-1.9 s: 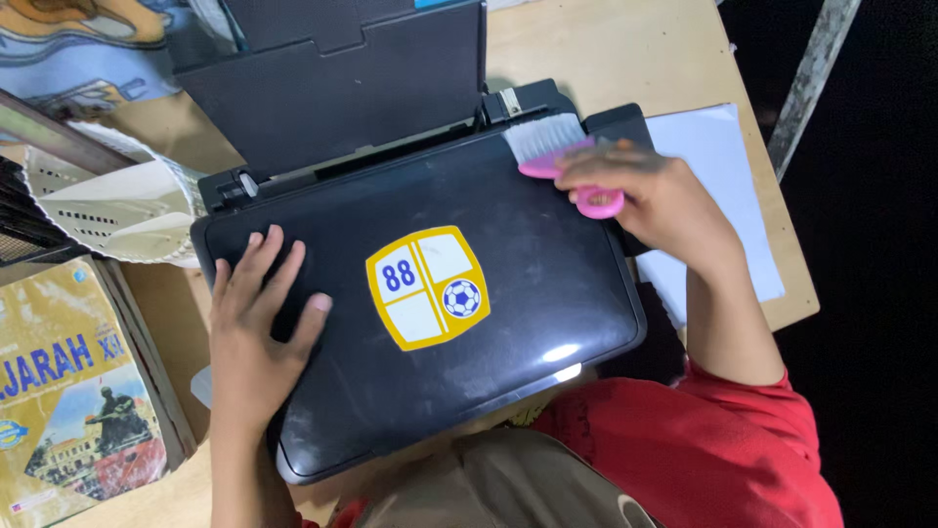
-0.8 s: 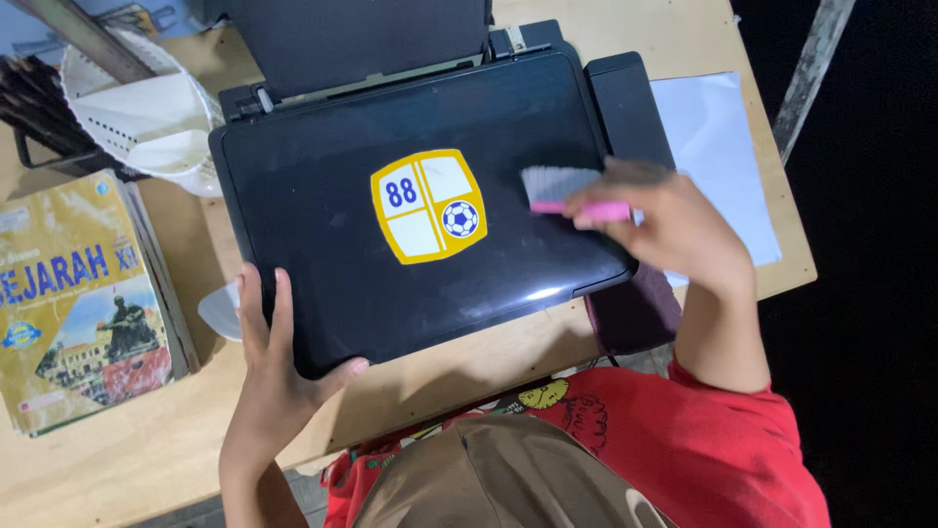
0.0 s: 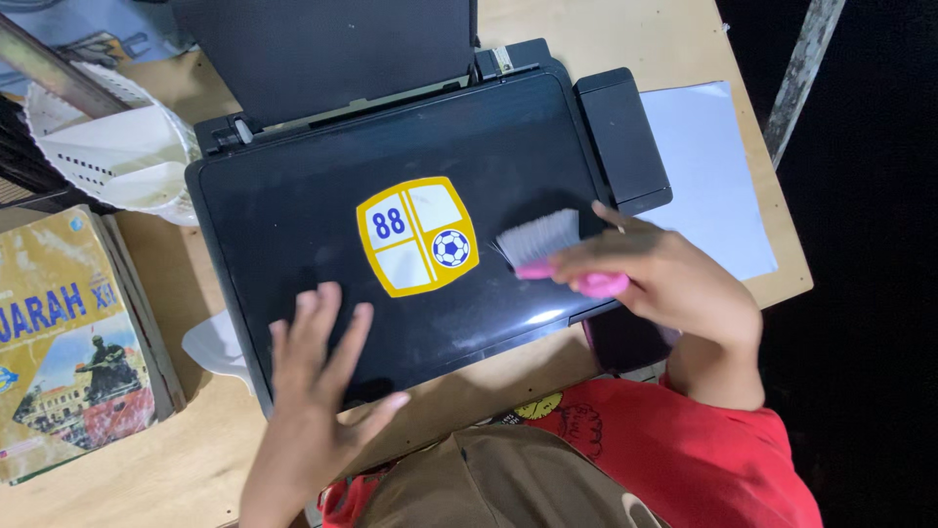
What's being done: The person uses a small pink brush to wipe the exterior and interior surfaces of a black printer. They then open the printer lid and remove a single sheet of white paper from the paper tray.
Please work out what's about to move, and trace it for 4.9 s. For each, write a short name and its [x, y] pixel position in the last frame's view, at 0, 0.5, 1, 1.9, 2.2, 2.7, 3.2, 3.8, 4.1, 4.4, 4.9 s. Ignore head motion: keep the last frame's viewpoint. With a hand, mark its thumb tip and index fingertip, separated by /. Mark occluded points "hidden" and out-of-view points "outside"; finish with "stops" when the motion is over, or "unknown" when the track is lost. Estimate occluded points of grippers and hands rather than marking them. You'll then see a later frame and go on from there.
small pink brush: [557, 261] [555, 257] [508, 154] [420, 106] [401, 157] [331, 163] [259, 201] [276, 315] [279, 366] [339, 445] [356, 446]
left hand: [405, 401]/[362, 309] [440, 368]/[419, 292] [440, 369]/[420, 295] [439, 377]/[423, 305] [377, 400]/[326, 322] [354, 421]/[220, 333] [346, 428]/[204, 342] [347, 430]/[200, 349] [351, 428]/[203, 352] [344, 420]/[199, 361] [354, 428]/[230, 365]
right hand: [590, 285]/[560, 272] [597, 284]/[560, 272] [528, 178]/[501, 162] [445, 128]/[416, 114] [438, 190]/[390, 171] [371, 178]/[321, 176] [296, 229]/[245, 223] [329, 338]/[269, 335] [336, 399]/[275, 404] [379, 473]/[345, 484] [403, 466]/[358, 478]

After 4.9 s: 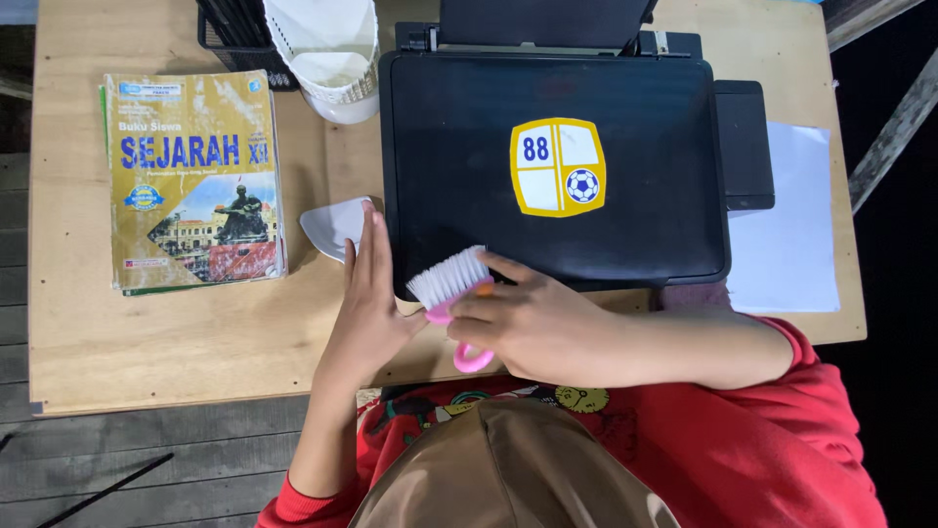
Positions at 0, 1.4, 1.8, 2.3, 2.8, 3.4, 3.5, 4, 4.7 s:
small pink brush: [460, 305] [595, 232] [628, 237] [676, 211] [706, 217] [729, 176] [787, 171] [785, 132] [796, 53]
left hand: [439, 312]/[372, 212] [553, 285]/[542, 199] [569, 287]/[572, 194] [604, 283]/[613, 196] [643, 282]/[661, 206] [649, 272]/[669, 213] [646, 276]/[665, 220] [591, 267]/[609, 192] [585, 273]/[595, 205]
right hand: [494, 335]/[458, 330] [620, 286]/[588, 250] [639, 291]/[621, 254] [680, 267]/[669, 224] [713, 282]/[699, 234] [724, 224]/[724, 191] [785, 191]/[787, 164] [796, 136]/[790, 115] [802, 66]/[802, 55]

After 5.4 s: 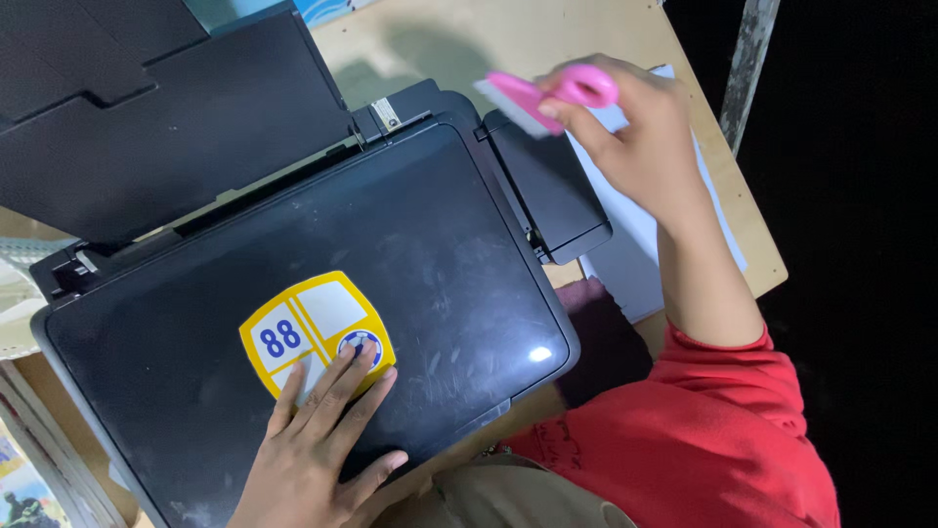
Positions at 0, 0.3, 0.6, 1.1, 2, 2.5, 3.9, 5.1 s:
small pink brush: [542, 97] [585, 181] [548, 146] [542, 83] [513, 45] [527, 143] [537, 140] [598, 224]
right hand: [549, 106]/[556, 90] [584, 176]/[605, 167] [558, 154]/[571, 141] [544, 72]/[553, 64] [516, 43]/[527, 42] [542, 165]/[529, 154] [570, 171]/[549, 150] [636, 236]/[624, 236]

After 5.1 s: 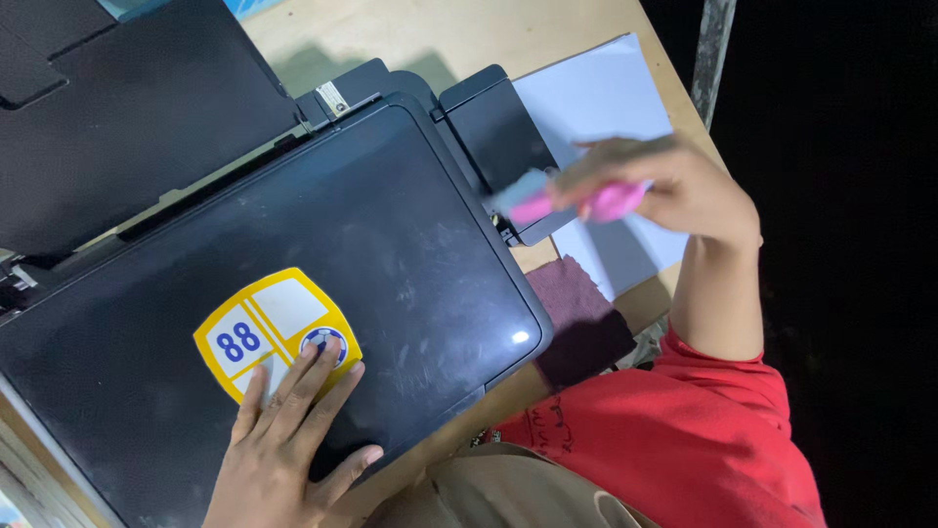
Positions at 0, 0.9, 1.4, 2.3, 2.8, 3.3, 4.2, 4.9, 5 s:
small pink brush: [561, 199] [581, 293] [589, 183] [589, 142] [540, 110] [519, 105] [509, 113] [548, 170] [547, 148]
right hand: [600, 209]/[588, 210] [597, 300]/[573, 296] [616, 201]/[595, 177] [614, 154]/[599, 142] [562, 126]/[553, 111] [553, 138]/[534, 118] [539, 158]/[513, 140] [566, 171]/[546, 155] [578, 162]/[559, 155]

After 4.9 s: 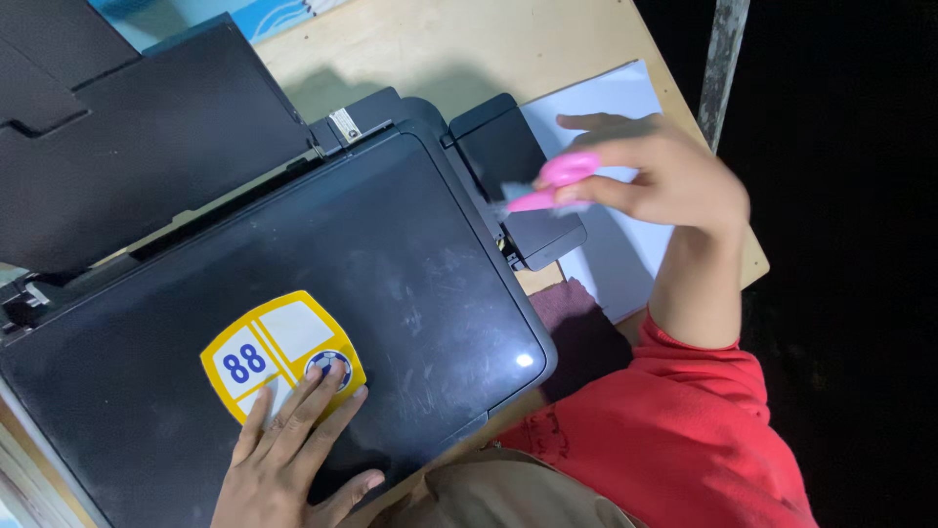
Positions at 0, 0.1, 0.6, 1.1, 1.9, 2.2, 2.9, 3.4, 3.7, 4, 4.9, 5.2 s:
small pink brush: [545, 191] [544, 170] [551, 221] [379, 264] [186, 207] [244, 244] [466, 378] [474, 440] [492, 485] [491, 506] [467, 147] [452, 102]
black printer lid with yellow sticker: [278, 362] [278, 362] [278, 362] [278, 362] [278, 362] [278, 362] [278, 362] [274, 375] [257, 402] [196, 423] [107, 152] [56, 101]
left hand: [379, 477]/[355, 397] [382, 479]/[356, 400] [379, 479]/[356, 392] [270, 519]/[225, 451] [217, 485]/[178, 434] [202, 494]/[169, 450] outside outside outside outside outside outside
right hand: [563, 192]/[544, 176] [575, 183]/[556, 177] [575, 240]/[558, 225] [421, 285]/[409, 267] [223, 227]/[200, 213] [272, 265]/[259, 251] [453, 412]/[416, 366] [444, 459]/[401, 418] [467, 495]/[418, 473] [427, 484]/[402, 478] [422, 125]/[396, 82] [401, 69]/[383, 44]

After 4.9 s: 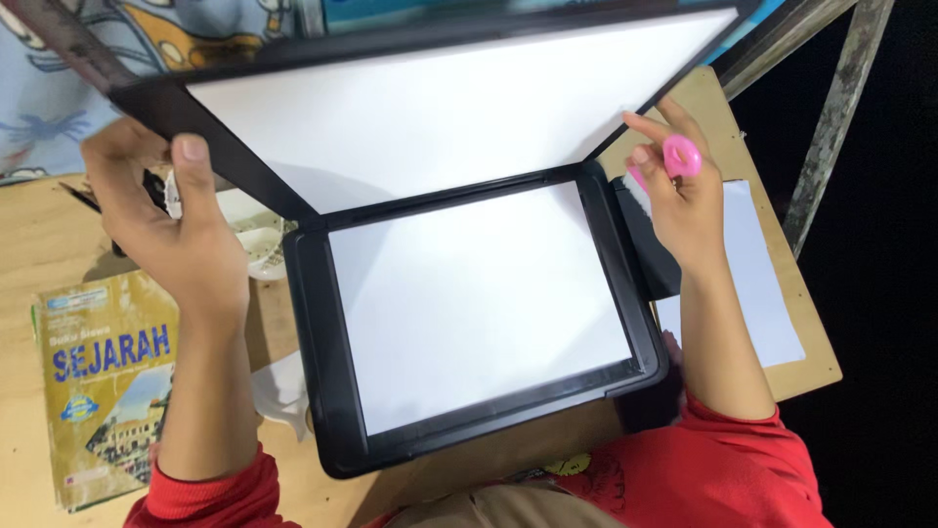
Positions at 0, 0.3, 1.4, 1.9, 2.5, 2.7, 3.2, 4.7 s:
small pink brush: [663, 166] [656, 136] [637, 177] [642, 168] [659, 184] [660, 198] [589, 233] [604, 245]
black printer lid with yellow sticker: [447, 111] [424, 77] [416, 88] stops
white sheet of paper: [478, 302] [478, 302] [478, 302] [454, 296] [447, 297] [458, 307] [456, 303] [497, 306]
left hand: [191, 139]/[168, 149] [193, 106]/[163, 72] [418, 331]/[414, 287] [409, 337]/[404, 292] [392, 342]/[313, 291] [399, 347]/[335, 288] [372, 331]/[316, 275] [462, 349]/[446, 286]
right hand: [635, 145]/[626, 114] [631, 107]/[618, 91] [613, 199]/[604, 179] [641, 194]/[637, 160] [649, 191]/[654, 180] [655, 205]/[667, 189] [589, 264]/[584, 235] [590, 272]/[585, 256]

